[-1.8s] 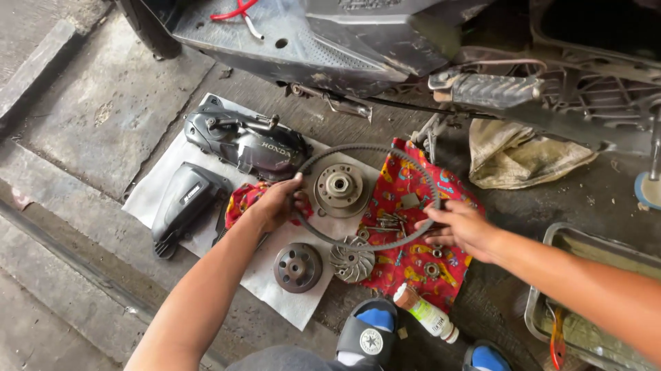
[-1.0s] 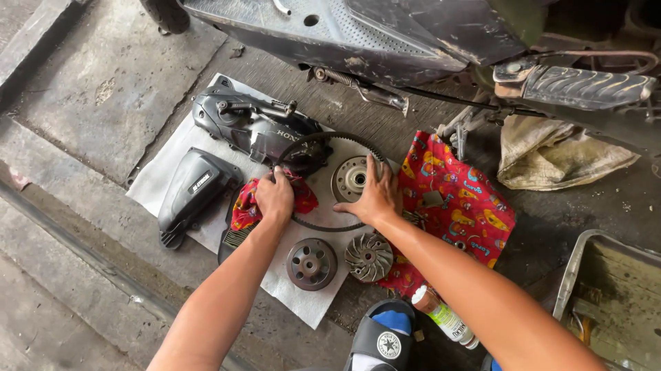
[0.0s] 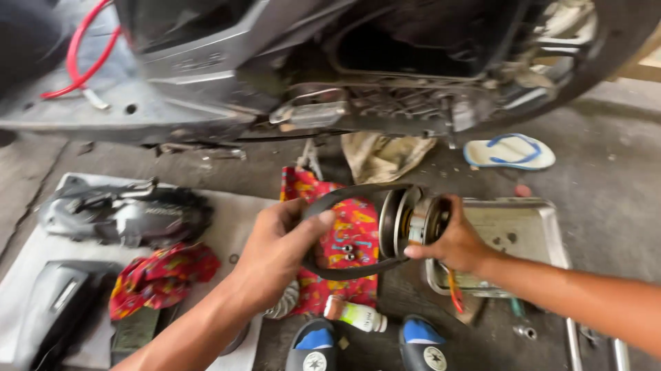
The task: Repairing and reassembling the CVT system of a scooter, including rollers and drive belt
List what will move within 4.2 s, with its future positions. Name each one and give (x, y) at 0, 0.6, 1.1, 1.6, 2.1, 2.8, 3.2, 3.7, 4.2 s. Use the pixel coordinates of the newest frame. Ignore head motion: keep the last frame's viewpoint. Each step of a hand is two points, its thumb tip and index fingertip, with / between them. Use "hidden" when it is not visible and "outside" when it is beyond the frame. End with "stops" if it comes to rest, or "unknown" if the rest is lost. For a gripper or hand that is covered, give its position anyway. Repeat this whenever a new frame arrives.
black toothed drive belt: (351, 193) (364, 185) (366, 136) (366, 124) (372, 115) (372, 101) (369, 101) (363, 100) (375, 100)
clutch pulley assembly with yellow spring: (415, 223) (426, 232) (442, 164) (442, 153) (444, 146) (443, 132) (440, 129) stops
left hand: (325, 219)/(327, 228) (326, 204)/(321, 193) (296, 147)/(290, 136) (304, 134)/(287, 143) (304, 136)/(293, 148) (293, 113)/(288, 116) (292, 117)/(289, 114) (289, 123)/(288, 115) (298, 117)/(293, 109)
right hand: (407, 253)/(434, 203) (408, 261)/(447, 213) (409, 180)/(459, 155) (408, 167)/(461, 146) (414, 160)/(464, 136) (414, 147)/(462, 120) (409, 146)/(460, 121) (406, 145)/(452, 122) (409, 143)/(459, 118)

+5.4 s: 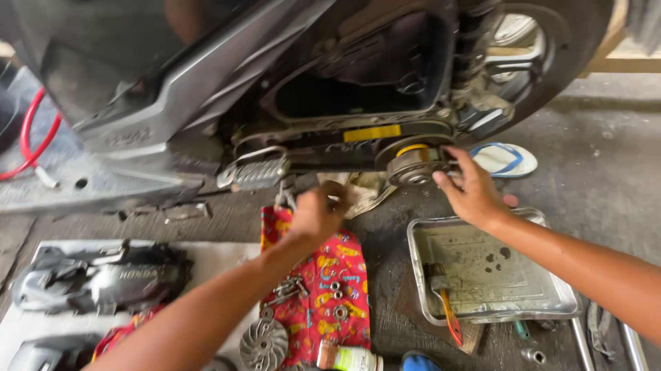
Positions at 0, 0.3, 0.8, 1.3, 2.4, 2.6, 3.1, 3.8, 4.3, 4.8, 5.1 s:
left hand: (346, 201)/(337, 186) (417, 185)/(397, 160) (420, 180)/(402, 154) (414, 182)/(386, 162) (384, 137)/(392, 140) (386, 125)/(400, 131) (375, 153)/(362, 151) (379, 149)/(382, 141) (374, 156)/(368, 148) (375, 144)/(385, 139) (375, 153)/(380, 156)
right hand: (435, 174)/(442, 148) (430, 182)/(444, 152) (433, 176)/(442, 148) (434, 173)/(459, 145) (470, 151)/(457, 154) (463, 150)/(456, 152) (473, 150)/(453, 154) (474, 131)/(452, 125) (477, 142)/(458, 155) (468, 132)/(446, 125) (474, 137)/(449, 141)

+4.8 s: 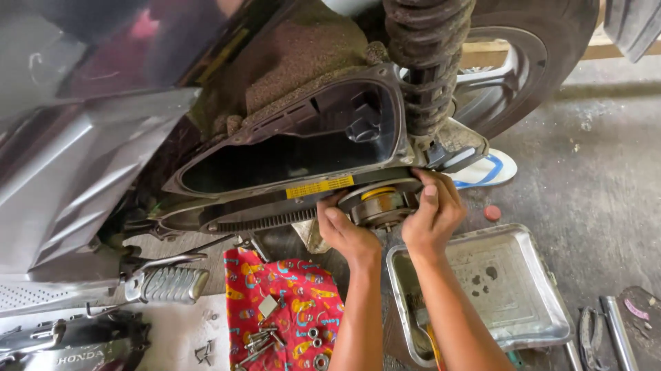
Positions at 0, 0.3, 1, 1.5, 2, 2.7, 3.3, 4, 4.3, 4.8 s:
black toothed drive belt: (291, 194) (291, 194) (303, 200) (294, 216) (294, 217) (290, 221) (270, 232) (287, 230) (283, 223) (302, 217)
clutch pulley assembly with yellow spring: (381, 202) (387, 212) (386, 211) (379, 212) (387, 216) (382, 208) (364, 208) stops
left hand: (330, 208)/(344, 193) (334, 212)/(343, 208) (349, 184)/(331, 210) (331, 195)/(331, 214) (331, 199)/(333, 209) (323, 192)/(323, 198) (233, 262)/(240, 252) (221, 234)/(233, 233) (244, 232)/(251, 243) (187, 359)/(189, 357)
right hand: (437, 189)/(411, 176) (445, 194)/(417, 191) (419, 198)/(409, 183) (368, 231)/(403, 179) (373, 244)/(426, 205) (362, 232)/(415, 192) (362, 246)/(404, 213) (250, 279)/(241, 261) (269, 282)/(259, 268) (283, 308)/(277, 302)

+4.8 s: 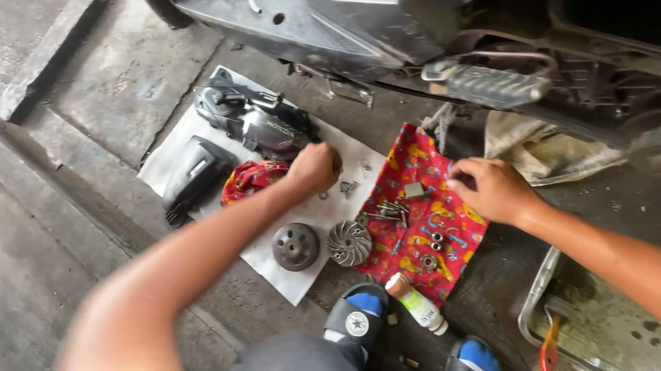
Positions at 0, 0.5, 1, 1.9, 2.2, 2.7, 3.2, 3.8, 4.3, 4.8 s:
finned metal drive face: (349, 243) (349, 243) (349, 243) (349, 243) (349, 243) (349, 243) (349, 243) (349, 243) (351, 241) (404, 214)
thin metal washer: (323, 195) (350, 176) (386, 150) hidden hidden hidden hidden hidden hidden hidden
left hand: (337, 171)/(339, 170) (319, 193)/(317, 189) (379, 151)/(384, 148) (445, 113)/(445, 109) (448, 109)/(448, 105) (456, 107)/(456, 101) (449, 110)/(449, 103) (327, 238)/(324, 225) (345, 241)/(335, 228) (392, 216)/(383, 195)
right hand: (457, 187)/(453, 180) (455, 210)/(454, 207) (442, 175)/(440, 168) (474, 76)/(473, 73) (479, 66)/(480, 63) (501, 71)/(499, 49) (495, 92)/(494, 75) (418, 240)/(415, 235) (403, 254)/(403, 251) (420, 210)/(419, 191)

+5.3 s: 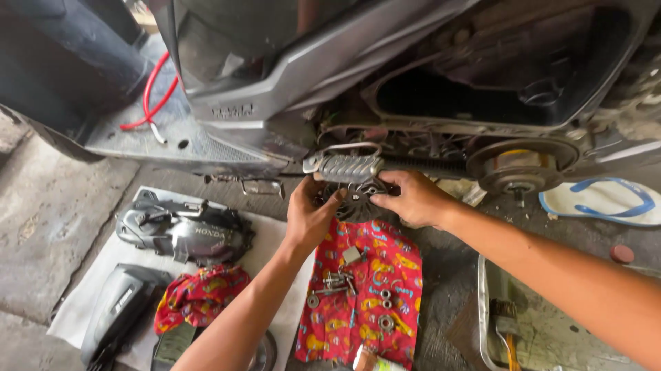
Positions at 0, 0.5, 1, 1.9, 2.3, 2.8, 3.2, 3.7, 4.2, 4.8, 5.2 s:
finned metal drive face: (354, 196) (349, 161) (353, 158) (350, 153) (352, 154) (350, 156) (355, 160) stops
left hand: (345, 193)/(334, 185) (333, 178)/(325, 176) (339, 172)/(325, 164) (343, 167)/(337, 160) (345, 158)/(340, 162) (343, 156)/(340, 160) (343, 183)/(331, 179) (406, 190)/(397, 194) (416, 142)/(406, 163) (410, 147)/(394, 172) (412, 145)/(381, 173)
right hand: (371, 201)/(369, 192) (375, 170)/(378, 156) (377, 165)/(377, 152) (371, 169)/(377, 168) (371, 171)/(379, 169) (371, 173)/(382, 171) (386, 176)/(391, 177) (436, 174)/(432, 177) (460, 140)/(438, 156) (455, 147)/(439, 163) (448, 161)/(434, 171)

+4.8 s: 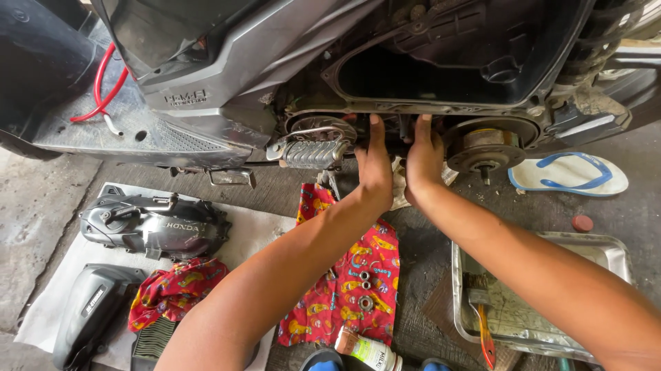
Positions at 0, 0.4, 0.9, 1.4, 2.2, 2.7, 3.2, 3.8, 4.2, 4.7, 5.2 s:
black toothed drive belt: (400, 139) (396, 138) (410, 124) (410, 137) (382, 117) (390, 115) (376, 109) (377, 151) stops
finned metal drive face: (322, 133) (322, 133) (322, 133) (322, 133) (307, 127) (311, 128) (309, 120) (303, 133) stops
thick metal washer: (293, 280) (293, 280) (293, 280) (293, 280) (293, 280) (293, 280) (293, 280) (293, 280) (293, 280) (293, 280) (314, 232)
large flanged nut: (366, 303) (366, 303) (366, 303) (366, 303) (366, 303) (366, 303) (366, 303) (366, 303) (366, 303) (366, 303) (323, 221)
left hand: (377, 113)/(366, 141) (379, 110)/(352, 143) (389, 112)/(377, 139) (381, 106)/(372, 132) (345, 136)/(295, 129) (339, 142)/(323, 137) (334, 150)/(331, 141) (330, 141)/(311, 144) (345, 167)/(316, 149) (297, 297)/(291, 292) (325, 232)/(325, 228)
right hand: (423, 110)/(409, 128) (419, 127)/(407, 138) (417, 125)/(413, 126) (434, 106)/(407, 117) (399, 106)/(402, 122) (376, 108)/(379, 128) (354, 95)/(347, 110) (345, 146)/(341, 170) (343, 225)/(346, 234) (362, 286)/(358, 282) (328, 225)/(328, 221)

